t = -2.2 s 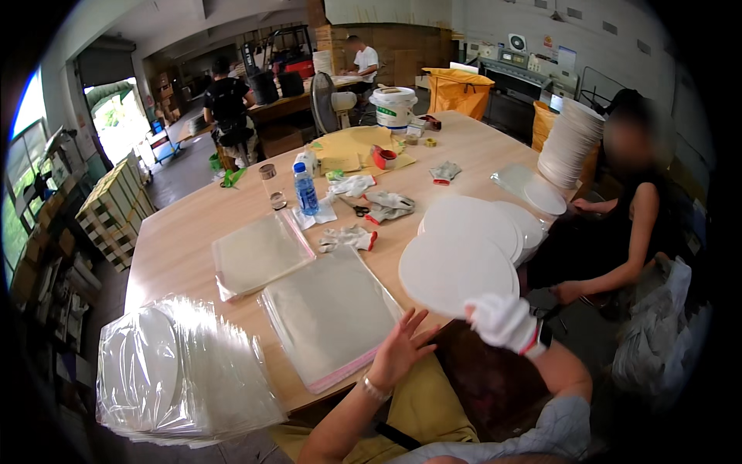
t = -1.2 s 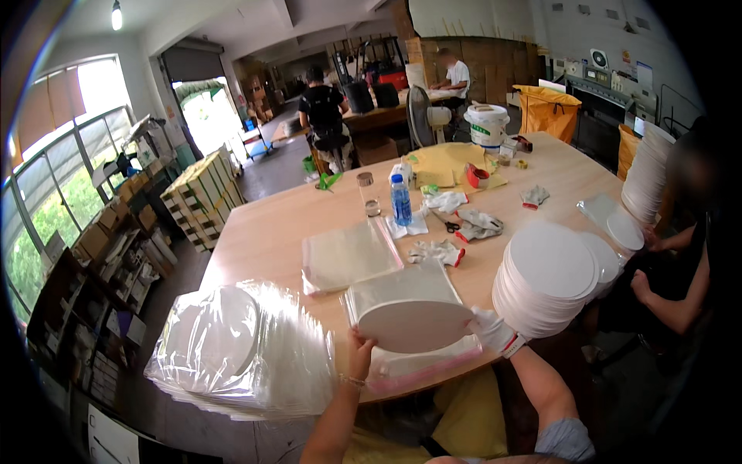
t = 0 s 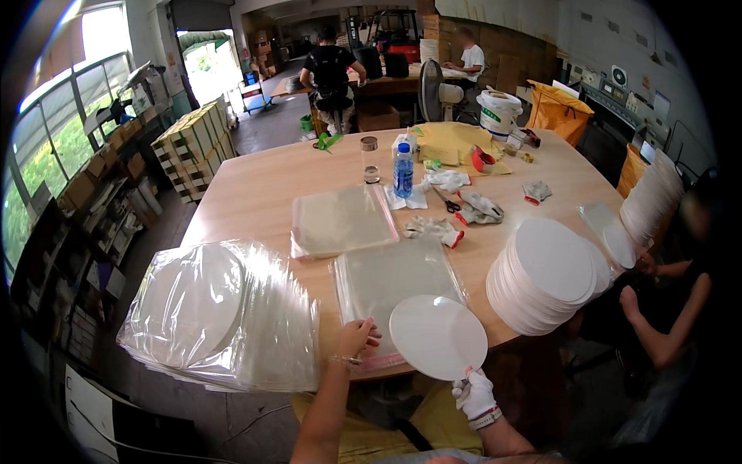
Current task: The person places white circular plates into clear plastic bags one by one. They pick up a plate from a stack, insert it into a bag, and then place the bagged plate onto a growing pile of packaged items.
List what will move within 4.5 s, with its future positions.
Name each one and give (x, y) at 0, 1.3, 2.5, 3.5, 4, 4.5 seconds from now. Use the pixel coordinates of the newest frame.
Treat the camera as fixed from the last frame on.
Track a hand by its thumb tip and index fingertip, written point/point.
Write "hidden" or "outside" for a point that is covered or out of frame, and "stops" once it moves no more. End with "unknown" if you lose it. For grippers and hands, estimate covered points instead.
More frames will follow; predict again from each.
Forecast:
white round plate: (438, 336) (410, 307) (407, 313) (410, 329) stops
left hand: (373, 327)/(374, 328) (415, 380)/(415, 377) (360, 391)/(375, 393) (363, 384)/(364, 386) (359, 371)/(355, 376) (364, 367)/(355, 372)
right hand: (471, 367)/(468, 363) (435, 349)/(424, 347) (558, 389)/(563, 383) (477, 360)/(478, 359) (473, 345)/(480, 350) (471, 341)/(479, 346)

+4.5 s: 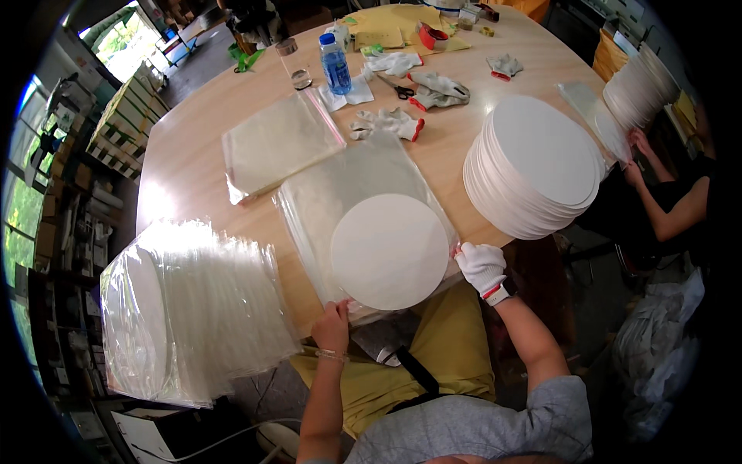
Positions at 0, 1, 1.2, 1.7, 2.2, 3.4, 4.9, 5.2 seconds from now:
white round plate: (390, 252) (388, 268) (389, 274) (127, 301) (137, 311) stops
white round plate: (545, 151) (545, 151) (545, 151) (545, 151) (545, 151) (493, 227) (417, 288) (409, 256)
clear plastic bag: (371, 230) (374, 234) (374, 237) (153, 293) (180, 296) (182, 306) stops
left hand: (345, 304)/(338, 311) (385, 316)/(386, 309) (387, 325)/(387, 315) (130, 368)/(106, 369) (152, 352)/(139, 326) (450, 255)/(447, 232) (347, 252)/(340, 248) (346, 264)/(346, 256)
right hand: (459, 253)/(470, 258) (468, 268)/(467, 264) (451, 280)/(448, 262) (160, 300)/(167, 311) (218, 304)/(207, 307) (511, 311)/(518, 305) (469, 302)/(460, 295) (454, 286)/(452, 278)

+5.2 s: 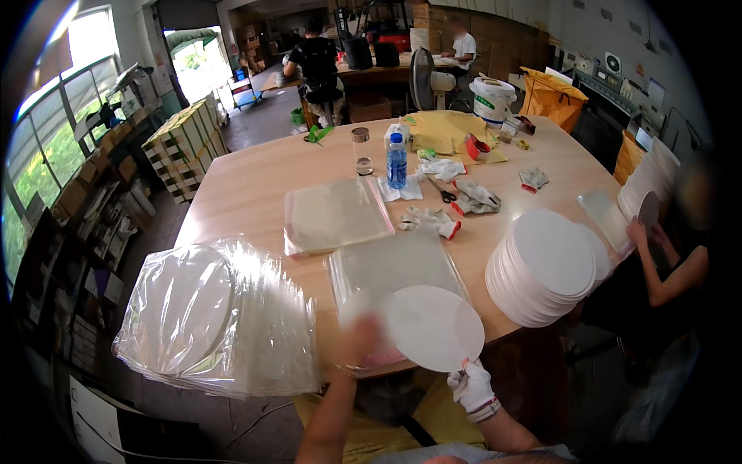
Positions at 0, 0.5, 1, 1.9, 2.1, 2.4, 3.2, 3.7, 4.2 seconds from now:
white round plate: (434, 328) (436, 329) (422, 303) (423, 305) (423, 305) (423, 305) (423, 316) (417, 320) (418, 320)
left hand: (375, 329)/(376, 323) (430, 365)/(430, 359) (421, 374)/(422, 370) (367, 386)/(381, 385) (368, 384)/(383, 386) (354, 383)/(373, 389) (364, 372)/(364, 376) (362, 359)/(356, 365) (383, 383)/(377, 380)
right hand: (466, 359)/(465, 353) (461, 363)/(460, 359) (446, 349)/(438, 343) (444, 372)/(445, 369) (581, 386)/(585, 381) (483, 358)/(486, 343) (485, 348)/(486, 346) (477, 333)/(483, 339) (487, 328)/(492, 328)

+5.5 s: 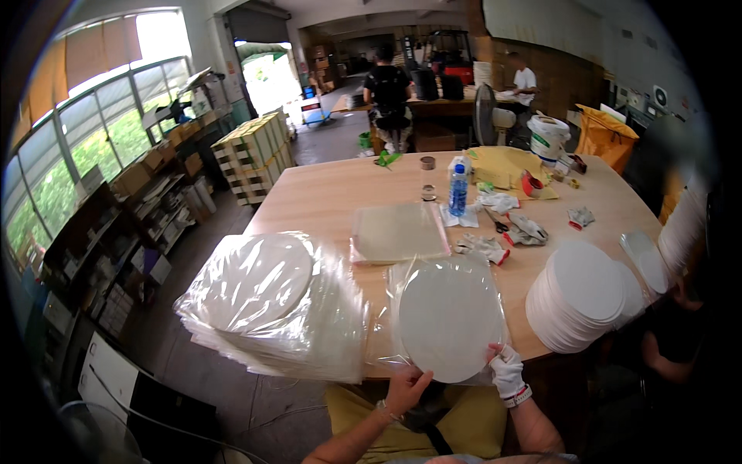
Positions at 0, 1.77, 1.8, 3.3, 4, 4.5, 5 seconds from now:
white round plate: (450, 320) (253, 281) stops
white round plate: (587, 281) (587, 279) (587, 280) (472, 310) (505, 330) (467, 367) (475, 337)
clear plastic bag: (438, 316) (275, 303) stops
clear plastic bag: hidden (474, 287) (474, 287) (474, 287) (474, 287) (455, 294) (445, 293)
left hand: (427, 374)/(425, 374) (438, 362)/(431, 340) (439, 360)/(432, 338) (424, 325)/(426, 313) (423, 349)/(427, 341) (414, 329)/(411, 326) (442, 345)/(441, 338)
right hand: (490, 355)/(488, 347) (592, 322)/(592, 313) (593, 321)/(592, 313) (519, 325)/(524, 305) (545, 353)/(544, 337) (500, 391)/(496, 386) (495, 371)/(496, 366)

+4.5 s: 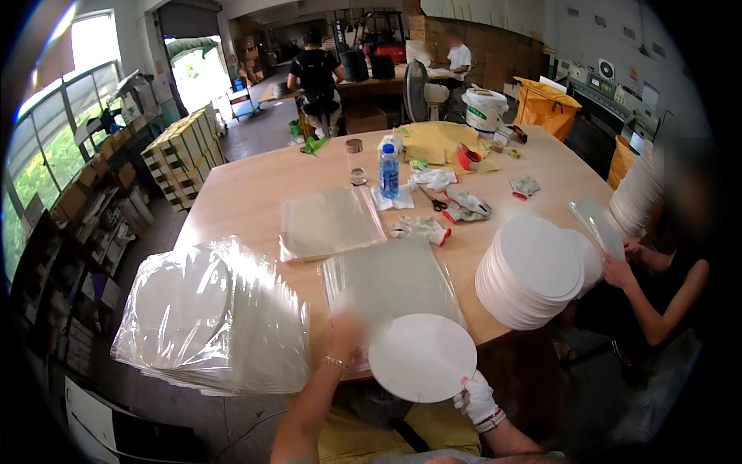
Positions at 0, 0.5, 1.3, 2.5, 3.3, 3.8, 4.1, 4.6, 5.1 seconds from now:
white round plate: (422, 357) (425, 326) (401, 305) (397, 311) (397, 311) (403, 320) (403, 325) stops
left hand: (360, 323)/(356, 320) (392, 337)/(390, 329) (413, 376)/(414, 371) (356, 392)/(369, 393) (340, 397)/(339, 387) (363, 386)/(364, 382) (354, 379)/(355, 386) (351, 374)/(347, 380) (346, 375)/(339, 379)
right hand: (463, 377)/(458, 372) (453, 358)/(453, 352) (433, 347)/(424, 343) (419, 381)/(423, 380) (459, 355)/(460, 353) (471, 354)/(471, 351) (470, 346)/(473, 348) (460, 337)/(470, 343) (459, 338)/(469, 340)

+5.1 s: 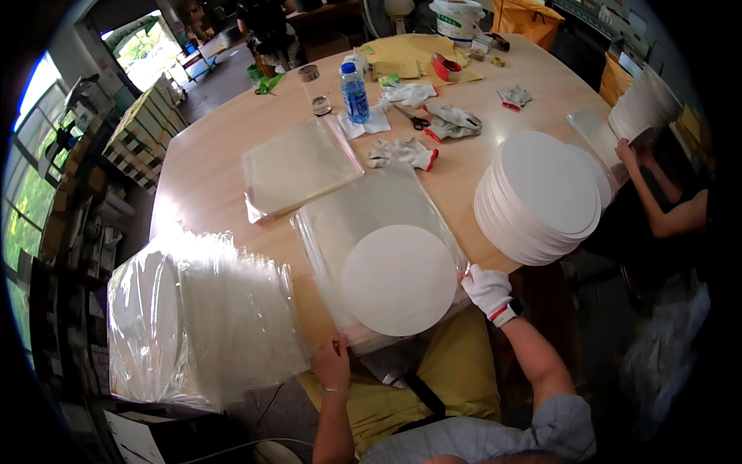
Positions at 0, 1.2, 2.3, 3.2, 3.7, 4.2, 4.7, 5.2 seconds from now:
white round plate: (399, 280) (400, 281) (145, 325) stops
white round plate: (550, 183) (550, 183) (550, 183) (548, 180) (549, 224) (413, 249) (388, 260) (493, 308)
clear plastic bag: (381, 255) (387, 248) (184, 302) (191, 306) stops
left hand: (346, 339)/(341, 344) (401, 322)/(401, 317) (126, 363)/(85, 364) (387, 307)/(370, 285) (491, 275)/(496, 254) (363, 290)/(360, 266) (343, 284)/(333, 272) (386, 290)/(383, 287)
right hand: (464, 279)/(475, 279) (486, 255)/(482, 258) (182, 301)/(182, 301) (573, 235)/(570, 221) (563, 273)/(565, 274) (478, 250)/(485, 217) (453, 265)/(449, 251) (546, 319)/(539, 305)

